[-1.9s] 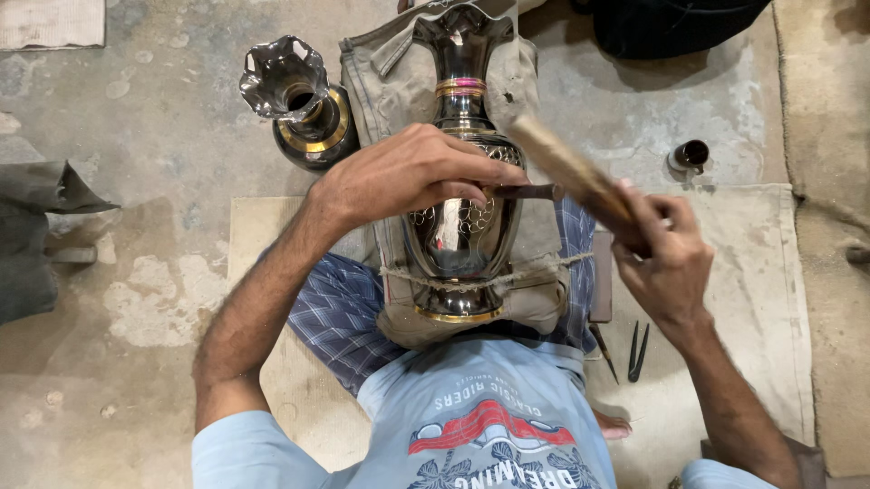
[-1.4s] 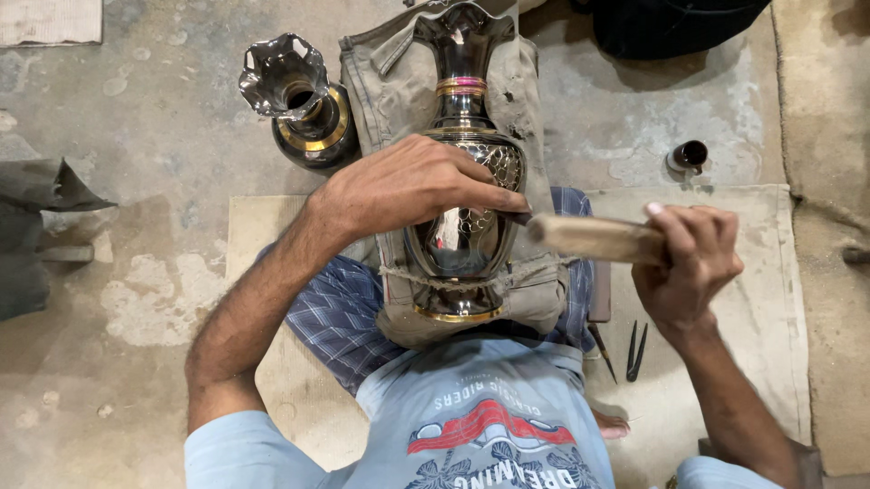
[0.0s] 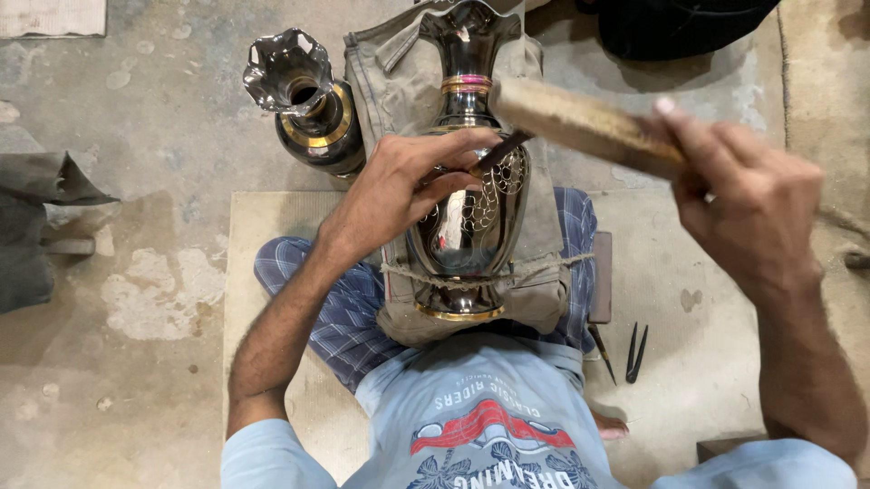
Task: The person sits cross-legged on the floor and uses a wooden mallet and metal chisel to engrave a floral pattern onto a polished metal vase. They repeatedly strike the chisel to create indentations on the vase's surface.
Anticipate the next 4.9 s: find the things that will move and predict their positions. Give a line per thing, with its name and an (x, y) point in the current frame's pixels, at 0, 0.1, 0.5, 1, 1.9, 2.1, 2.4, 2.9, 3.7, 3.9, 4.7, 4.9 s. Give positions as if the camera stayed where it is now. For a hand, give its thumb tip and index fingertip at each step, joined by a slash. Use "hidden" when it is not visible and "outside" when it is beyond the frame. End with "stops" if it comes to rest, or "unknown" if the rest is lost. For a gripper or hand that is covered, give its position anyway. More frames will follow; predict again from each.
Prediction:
dark metal chisel: (495, 155) (495, 150) (488, 150) (469, 152) (445, 133) (445, 131) (446, 131) (475, 137) (528, 169) (527, 184) (523, 179) (525, 192)
flat wooden mallet stick: (612, 133) (644, 87) (608, 112) (596, 105) (609, 124) (595, 55) (545, 35) (568, 64) (752, 154) (702, 219) (590, 195) (679, 225)
left hand: (476, 183)/(495, 131) (473, 183)/(492, 130) (472, 182)/(484, 125) (463, 182)/(465, 127) (467, 164)/(438, 112) (467, 165)/(441, 112) (468, 167)/(439, 116) (478, 164)/(471, 114) (495, 195)/(529, 153) (494, 200)/(533, 168) (492, 194)/(531, 161) (490, 198)/(535, 175)
right hand: (683, 162)/(674, 112) (679, 147)/(708, 87) (683, 140)/(663, 86) (691, 123)/(641, 64) (674, 154)/(632, 87) (683, 104)/(649, 37) (665, 63)/(647, 3) (670, 95)/(626, 21) (663, 188)/(680, 173) (659, 212)/(689, 194) (599, 253)/(620, 203) (620, 242)/(670, 217)

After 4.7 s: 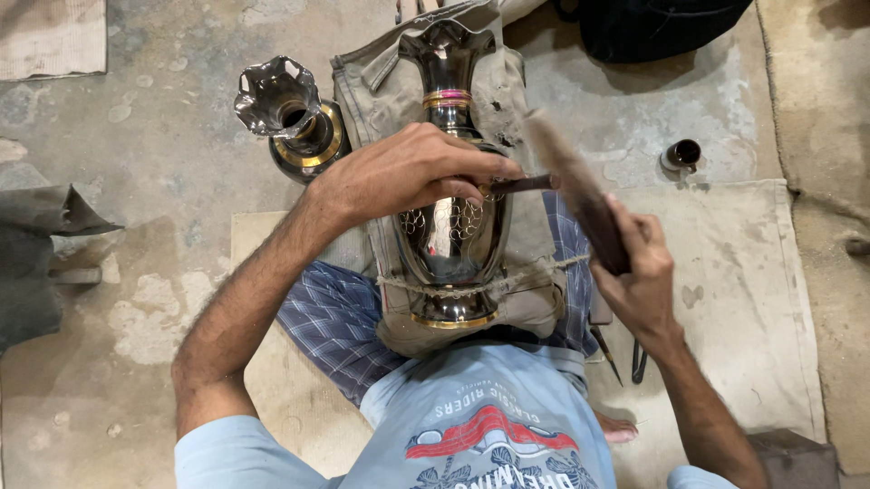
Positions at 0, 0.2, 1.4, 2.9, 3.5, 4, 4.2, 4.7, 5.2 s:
dark metal chisel: (511, 186) (514, 199) (502, 172) (444, 142) (425, 147) (422, 145) (422, 143) (441, 141) (461, 135)
flat wooden mallet stick: (582, 197) (671, 222) (708, 129) (561, 27) (553, 75) (608, 26) (509, 39) (567, 31) (597, 50)
left hand: (481, 202)/(518, 168) (480, 206)/(522, 181) (474, 197)/(499, 150) (459, 178)/(439, 132) (451, 178)/(417, 137) (452, 174)/(417, 133) (448, 172)/(415, 132) (459, 173)/(431, 123) (467, 176)/(452, 125)
right hand: (595, 255)/(612, 204) (614, 242)/(661, 215) (654, 199)/(710, 148) (655, 82)/(611, 4) (639, 75)/(583, 23) (625, 68)/(621, 6) (621, 69)/(583, 14) (644, 79)/(631, 12) (657, 100)/(623, 10)

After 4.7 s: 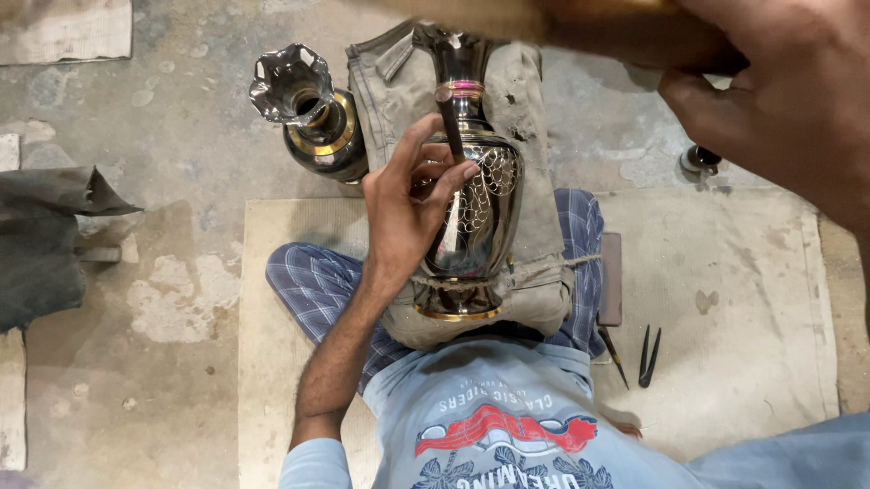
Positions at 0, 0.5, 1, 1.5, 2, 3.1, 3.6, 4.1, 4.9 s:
dark metal chisel: (453, 133) (473, 128) (509, 137) (534, 178) (501, 141) (498, 134) (523, 156) (537, 186) (527, 133)
flat wooden mallet stick: (585, 23) (615, 42) (700, 88) (726, 167) (617, 120) (605, 79) (715, 117) (686, 198) (635, 181)
left hand: (469, 167)/(443, 115) (478, 170)/(464, 118) (489, 175)/(506, 119) (500, 200)/(540, 162) (482, 177)/(495, 123) (486, 177)/(493, 125) (499, 194)/(524, 137) (500, 204)/(544, 164) (489, 161)/(525, 119)
right hand: (663, 74)/(652, 3) (675, 97)/(643, 1) (669, 150)/(686, 85) (659, 199)/(679, 172) (669, 152)/(665, 95) (681, 129)/(657, 49) (654, 189)/(693, 144) (634, 222)/(659, 196) (592, 240)/(605, 221)

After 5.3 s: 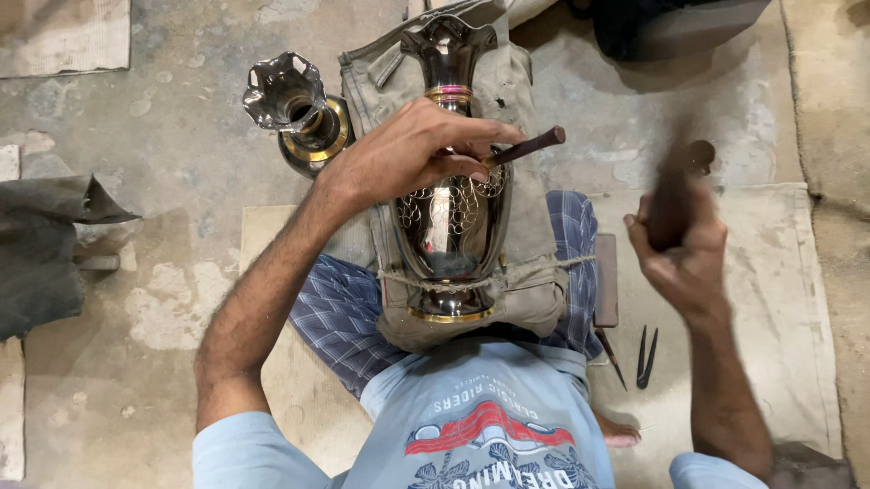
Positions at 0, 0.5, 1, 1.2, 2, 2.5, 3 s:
dark metal chisel: (521, 149) (506, 131) (448, 114) (443, 115) (462, 111) (493, 120) (523, 151)
flat wooden mallet stick: (674, 183) (595, 111) (634, 63) (622, 35) (608, 36) (648, 69) (707, 100)
left hand: (484, 171)/(521, 132) (479, 168)/(501, 117) (463, 152)/(445, 101) (464, 153)/(440, 103) (467, 155)/(457, 105) (477, 163)/(489, 112) (489, 181)/(523, 141)
right hand: (624, 215)/(657, 169) (648, 186)/(648, 143) (633, 131)/(666, 58) (648, 80)/(658, 4) (637, 71)/outside (642, 116)/(648, 58) (631, 194)/(654, 164)

